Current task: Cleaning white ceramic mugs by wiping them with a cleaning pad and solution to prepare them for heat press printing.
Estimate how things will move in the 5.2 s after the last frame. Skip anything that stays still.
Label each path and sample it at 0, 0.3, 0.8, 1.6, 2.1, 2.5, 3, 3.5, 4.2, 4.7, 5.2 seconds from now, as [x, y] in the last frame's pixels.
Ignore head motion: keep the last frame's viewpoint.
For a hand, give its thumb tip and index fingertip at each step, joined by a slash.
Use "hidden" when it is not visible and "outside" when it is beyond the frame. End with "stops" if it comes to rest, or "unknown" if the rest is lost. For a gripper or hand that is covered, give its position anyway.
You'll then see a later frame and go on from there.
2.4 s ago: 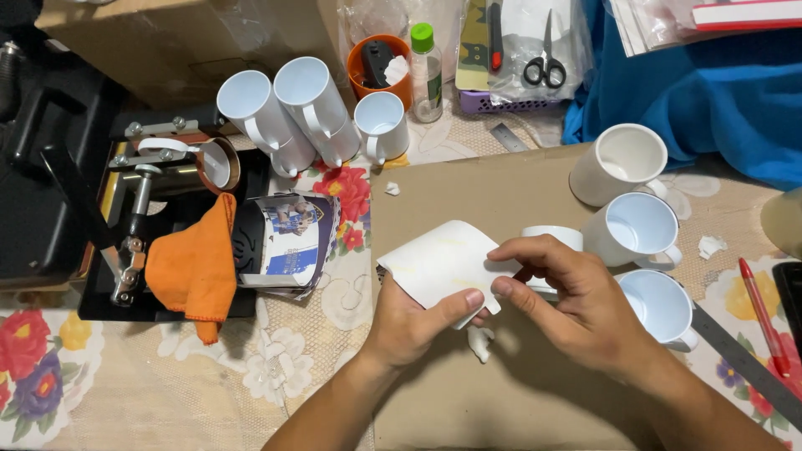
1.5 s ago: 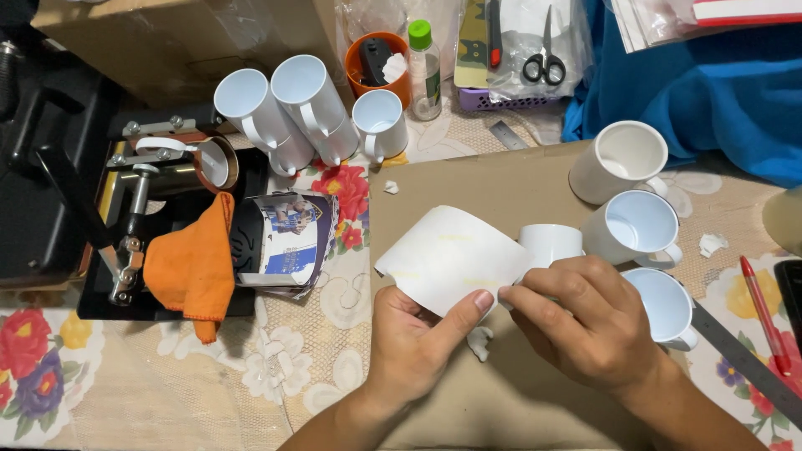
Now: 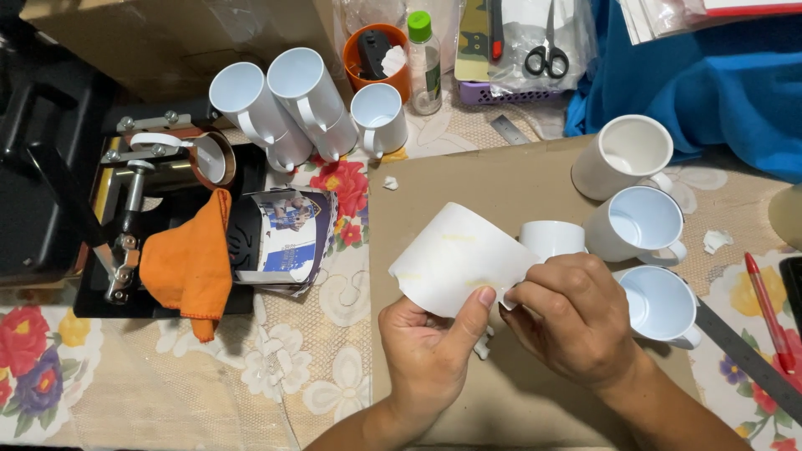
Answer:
small piece of tape: [508, 302] [502, 298] [502, 302] [502, 310] hidden hidden hidden hidden [491, 294] stops
left hand: [487, 294]/[483, 300] [483, 295]/[480, 291] [496, 305]/[487, 308] [495, 302]/[485, 306] [496, 303]/[484, 309] [486, 295]/[476, 305] [485, 296]/[474, 295] [493, 298]/[480, 297] [476, 285]/[464, 275] [484, 290]/[470, 279] [481, 287]/[468, 270]

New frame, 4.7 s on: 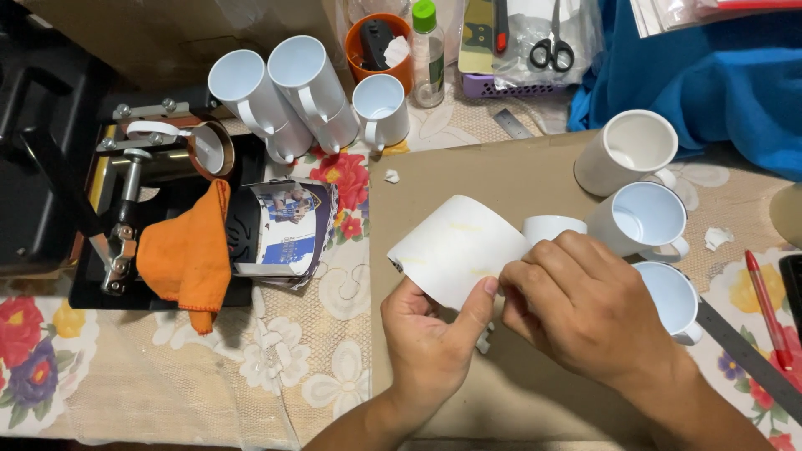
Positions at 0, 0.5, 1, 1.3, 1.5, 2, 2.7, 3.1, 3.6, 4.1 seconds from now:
printed transfer paper with white back: [457, 251] [462, 252] [463, 252] [462, 252] [463, 251] [470, 250] [432, 243] [229, 193] [295, 216] [285, 220]
small piece of tape: [498, 290] [499, 292] [501, 294] [500, 294] [500, 294] [509, 301] [578, 278] [578, 303] hidden hidden
left hand: [489, 284]/[475, 272] [486, 281]/[473, 263] [485, 282]/[469, 261] [484, 284]/[468, 259] [486, 283]/[468, 260] [491, 284]/[473, 258] [461, 278]/[436, 257] [277, 229]/[281, 240] [289, 266]/[292, 273] [278, 280]/[287, 269]
right hand: [505, 275]/[516, 277] [501, 279]/[517, 285] [515, 284]/[524, 293] [510, 291]/[517, 289] [512, 292]/[504, 292] [520, 310]/[517, 302] [573, 302]/[590, 284] [587, 320]/[601, 304] unknown

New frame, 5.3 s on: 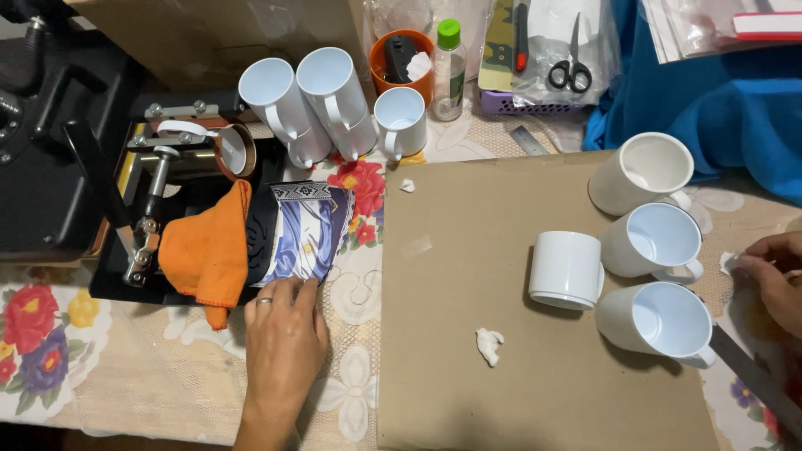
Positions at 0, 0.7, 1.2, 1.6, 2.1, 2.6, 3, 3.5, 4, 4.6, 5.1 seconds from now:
white ceramic mug: [566, 269] [566, 269] [566, 269] [555, 266] [516, 293] [501, 327] [483, 327] [459, 320] [468, 315] [473, 319] [479, 322]
crumpled white cleaning pad: [489, 345] [489, 345] [489, 345] [489, 345] [489, 345] hidden hidden hidden [536, 370] [542, 335] [600, 225]
left hand: [313, 310]/[314, 278] [339, 339]/[338, 300] [424, 379]/[437, 360] [431, 379]/[444, 359] [482, 380]/[438, 262] [490, 389]/[466, 271] [473, 388]/[444, 277] [461, 364]/[420, 275] [469, 364]/[428, 269] [480, 367]/[445, 272] [486, 374]/[453, 280]
right hand: [743, 254]/[744, 254] [745, 260]/[756, 246] [562, 354]/[576, 270] [550, 328]/[560, 214] [516, 361]/[564, 217] [509, 420]/[558, 243] [505, 368]/[532, 267] [499, 349]/[499, 341] [547, 363]/[549, 352] [558, 353]/[556, 345] [620, 247]/[609, 237]

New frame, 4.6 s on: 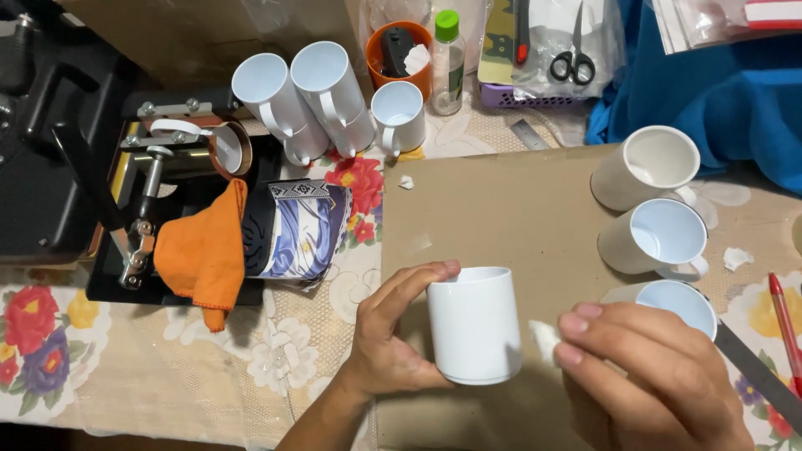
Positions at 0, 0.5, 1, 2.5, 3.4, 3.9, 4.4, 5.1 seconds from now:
white ceramic mug: [474, 326] [480, 329] [475, 319] [510, 334] [484, 318] [489, 338] [483, 332] [489, 333]
crumpled white cleaning pad: [545, 341] [605, 227] [580, 295] [579, 262] [501, 306] [504, 319] [507, 355] [513, 351]
left hand: [481, 370]/[445, 274] [488, 376]/[453, 282] [481, 365]/[443, 271] [503, 416]/[460, 274] [500, 361]/[466, 275] [507, 390]/[479, 292] [504, 384]/[466, 284] [503, 386]/[464, 287]
right hand: [561, 358]/[560, 350] [626, 249]/[614, 238] [587, 310]/[604, 292] [549, 386]/[588, 266] [516, 321]/[515, 304] [531, 339]/[543, 349] [543, 356]/[546, 371] [536, 359]/[544, 364]

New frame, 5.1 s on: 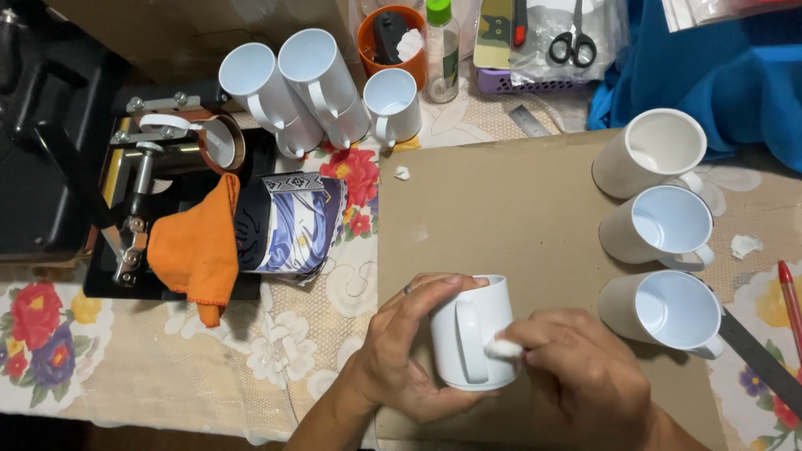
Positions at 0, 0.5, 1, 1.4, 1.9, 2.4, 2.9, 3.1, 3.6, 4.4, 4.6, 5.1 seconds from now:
white ceramic mug: [475, 333] [470, 335] [476, 341] [470, 327] [481, 303] [484, 293] [495, 300] [498, 301] [492, 312] [489, 316] [494, 314] [490, 320]
crumpled white cleaning pad: [504, 348] [543, 344] [495, 325] [490, 295] [474, 280] [476, 301] [480, 302] [481, 310] [475, 293] [470, 294] [469, 318] [477, 292]
left hand: [492, 385]/[451, 286] [477, 393]/[438, 283] [473, 403]/[449, 289] [471, 377]/[482, 312] [479, 327]/[472, 267] [457, 317]/[477, 297] [463, 323]/[480, 303] [464, 322]/[482, 311] [465, 316]/[475, 300] [461, 320]/[471, 301] [461, 329]/[471, 320] [472, 318]/[478, 302]
right hand: [527, 356]/[535, 362] [553, 369]/[571, 366] [478, 419]/[516, 332] [475, 411]/[500, 282] [466, 343]/[483, 259] [478, 328]/[492, 261] [474, 336]/[507, 271] [474, 338]/[507, 271] [473, 341]/[502, 279] [479, 346]/[501, 284] [469, 348]/[503, 283] [474, 356]/[501, 285]

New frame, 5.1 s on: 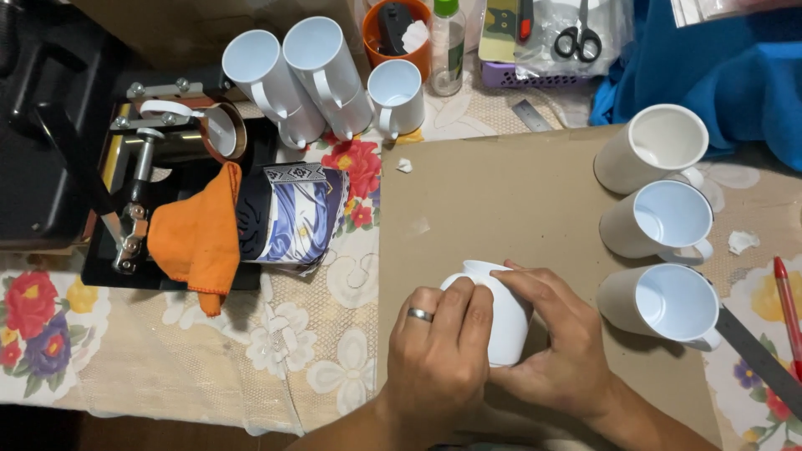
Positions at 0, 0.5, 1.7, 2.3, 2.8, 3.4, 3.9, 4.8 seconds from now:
crumpled white cleaning pad: [481, 284] [483, 309] [418, 340] [475, 310] [478, 304] [473, 319] [478, 328] [490, 330]
left hand: [476, 310]/[482, 294] [476, 319]/[483, 311] [422, 350]/[426, 337] [462, 324]/[473, 309] [467, 332]/[480, 313] [456, 322]/[473, 312] [463, 334]/[480, 325] [473, 337]/[487, 325]
right hand: [474, 348]/[503, 278] [480, 342]/[513, 273] [473, 366]/[492, 272] [469, 343]/[489, 265] [473, 358]/[497, 276] [475, 359]/[507, 278] [475, 358]/[504, 278] [473, 365]/[499, 281]

